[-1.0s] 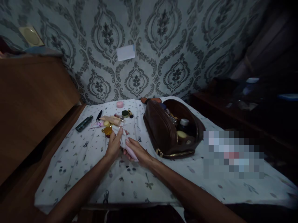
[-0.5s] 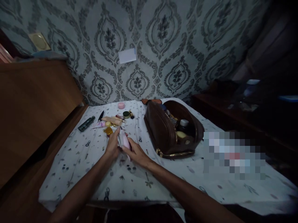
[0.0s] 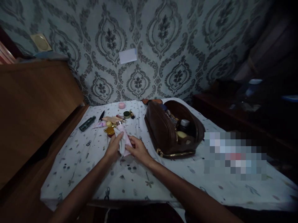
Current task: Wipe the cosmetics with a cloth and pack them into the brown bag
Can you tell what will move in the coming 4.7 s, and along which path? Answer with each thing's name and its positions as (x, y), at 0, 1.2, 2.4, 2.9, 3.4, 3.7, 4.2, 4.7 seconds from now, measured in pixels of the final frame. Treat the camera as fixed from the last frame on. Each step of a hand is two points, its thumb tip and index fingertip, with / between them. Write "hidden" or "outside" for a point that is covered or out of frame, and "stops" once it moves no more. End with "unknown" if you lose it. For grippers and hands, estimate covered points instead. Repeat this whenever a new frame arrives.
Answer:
white cloth: (122, 145) (113, 150) (129, 145) (120, 136) (128, 145) (130, 145) (157, 137) (150, 138)
wide pale pink tube: (124, 139) (123, 146) (123, 130) (125, 142) (124, 124) (129, 125) (193, 128) (191, 104)
left hand: (124, 131)/(124, 134) (122, 155)/(121, 152) (128, 136)/(132, 138) (111, 121)/(116, 125) (131, 134)/(128, 132) (133, 132)/(129, 133) (162, 123)/(158, 122) (156, 131)/(151, 130)
right hand: (123, 146)/(124, 142) (126, 142)/(124, 139) (128, 142)/(127, 139) (124, 147)/(124, 145) (129, 145)/(126, 139) (140, 141)/(138, 140) (222, 117)/(208, 123) (205, 94)/(201, 101)

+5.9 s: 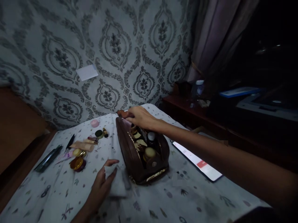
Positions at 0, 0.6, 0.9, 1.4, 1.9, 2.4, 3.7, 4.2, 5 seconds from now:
white cloth: (117, 180) (101, 187) (96, 182) (87, 174) (77, 165) (100, 174) (84, 170) (84, 171) (86, 174)
slim beige tube with silver cap: (90, 142) (90, 142) (93, 145) (98, 151) (104, 158) (107, 157) (104, 171) (106, 172) (107, 166)
left hand: (115, 167)/(117, 162) (102, 189)/(106, 180) (86, 152)/(93, 146) (93, 146)/(98, 140) (81, 160)/(85, 153) (99, 175)/(103, 159) (89, 169)/(90, 155) (81, 168)/(89, 159) (86, 167)/(91, 163)
right hand: (128, 119)/(128, 120) (94, 186)/(91, 191) (94, 169)/(90, 169) (101, 167)/(98, 162) (92, 173)/(95, 174) (94, 171)/(98, 174) (87, 179)/(92, 178) (88, 178)/(94, 176) (92, 177)/(93, 176)

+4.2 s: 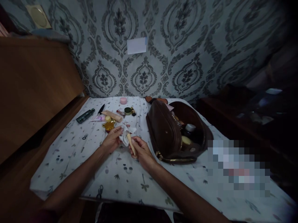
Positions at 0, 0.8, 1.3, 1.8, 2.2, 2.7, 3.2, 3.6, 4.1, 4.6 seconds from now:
white cloth: (125, 134) (125, 136) (121, 134) (123, 137) (120, 135) (123, 137) (127, 150) (123, 149) (123, 145) (124, 141)
slim beige tube with silver cap: (131, 143) (130, 138) (130, 142) (130, 141) (126, 139) (125, 134) (125, 151) (130, 143) (137, 136) (138, 138)
left hand: (126, 130)/(128, 126) (128, 131)/(128, 130) (122, 127)/(121, 125) (125, 130)/(125, 128) (120, 127)/(120, 125) (127, 133)/(127, 132) (133, 149)/(135, 150) (128, 151)/(130, 150) (129, 140)/(127, 143) (129, 133)/(125, 139)
right hand: (130, 140)/(130, 140) (130, 140)/(128, 140) (131, 138)/(127, 138) (128, 146)/(130, 144) (126, 144)/(123, 145) (127, 143)/(129, 147) (132, 139)/(132, 137) (138, 134)/(140, 137) (134, 137)/(133, 134) (136, 137)/(134, 138)

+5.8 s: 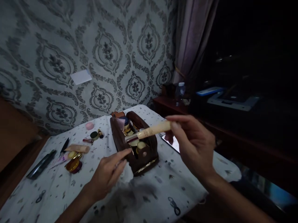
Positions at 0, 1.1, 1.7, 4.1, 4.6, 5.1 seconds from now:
white cloth: (124, 174) (131, 169) (130, 172) (75, 168) (96, 189) (84, 160)
black tube: (65, 145) (65, 145) (65, 145) (79, 146) (98, 157) hidden
left hand: (125, 162)/(131, 151) (132, 161)/(135, 151) (132, 164)/(137, 149) (74, 159)/(73, 155) (95, 180)/(99, 173) (84, 158)/(87, 157)
right hand: (171, 123)/(166, 121) (123, 126)/(119, 124) (125, 125)/(120, 123) (90, 165)/(90, 159) (92, 164)/(92, 166) unknown

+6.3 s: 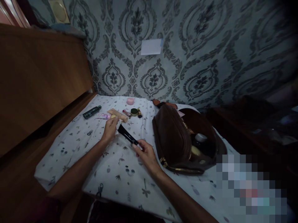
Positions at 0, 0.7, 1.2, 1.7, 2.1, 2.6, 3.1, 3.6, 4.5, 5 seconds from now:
white cloth: (116, 128) (132, 136) (123, 134) (125, 136) (128, 139) (132, 144) (133, 145) (124, 144) (181, 168) (188, 166)
black tube: (129, 137) (132, 130) (128, 137) (128, 134) (127, 129) (132, 126) (141, 129) (141, 148) outside (192, 115)
left hand: (119, 115)/(118, 123) (137, 132)/(136, 134) (123, 119)/(125, 126) (127, 122)/(128, 129) (133, 128)/(131, 131) (136, 131)/(136, 135) (136, 135)/(133, 140) (129, 125)/(132, 139) (188, 158)/(197, 151) (184, 155)/(203, 150)
right hand: (132, 144)/(134, 146) (133, 144)/(133, 148) (128, 147)/(132, 146) (132, 143)/(131, 151) (131, 144)/(131, 151) (132, 144)/(133, 149) (142, 135)/(142, 134) (146, 150)/(143, 142) (295, 137)/(279, 132) (191, 117)/(188, 115)

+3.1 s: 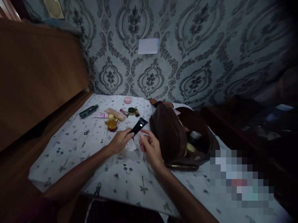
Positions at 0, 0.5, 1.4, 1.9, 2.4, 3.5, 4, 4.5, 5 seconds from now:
white cloth: (131, 144) (122, 143) (178, 164) (185, 162) (185, 164) (144, 146) (127, 141) hidden hidden
black tube: (138, 127) (139, 145) (285, 132) (188, 113) hidden hidden hidden hidden hidden
left hand: (134, 133)/(131, 139) (127, 123)/(130, 138) (184, 154)/(192, 147) (180, 152)/(198, 147) (181, 153)/(201, 147) (145, 150)/(147, 143) (123, 142)/(125, 142) (106, 116)/(109, 112) (105, 119)/(103, 117)
right hand: (140, 134)/(139, 133) (144, 147)/(141, 140) (281, 132)/(266, 128) (187, 115)/(184, 113) (180, 114)/(176, 108) (168, 157)/(161, 157) (130, 141)/(127, 139) (129, 146)/(127, 145) (129, 147)/(127, 147)

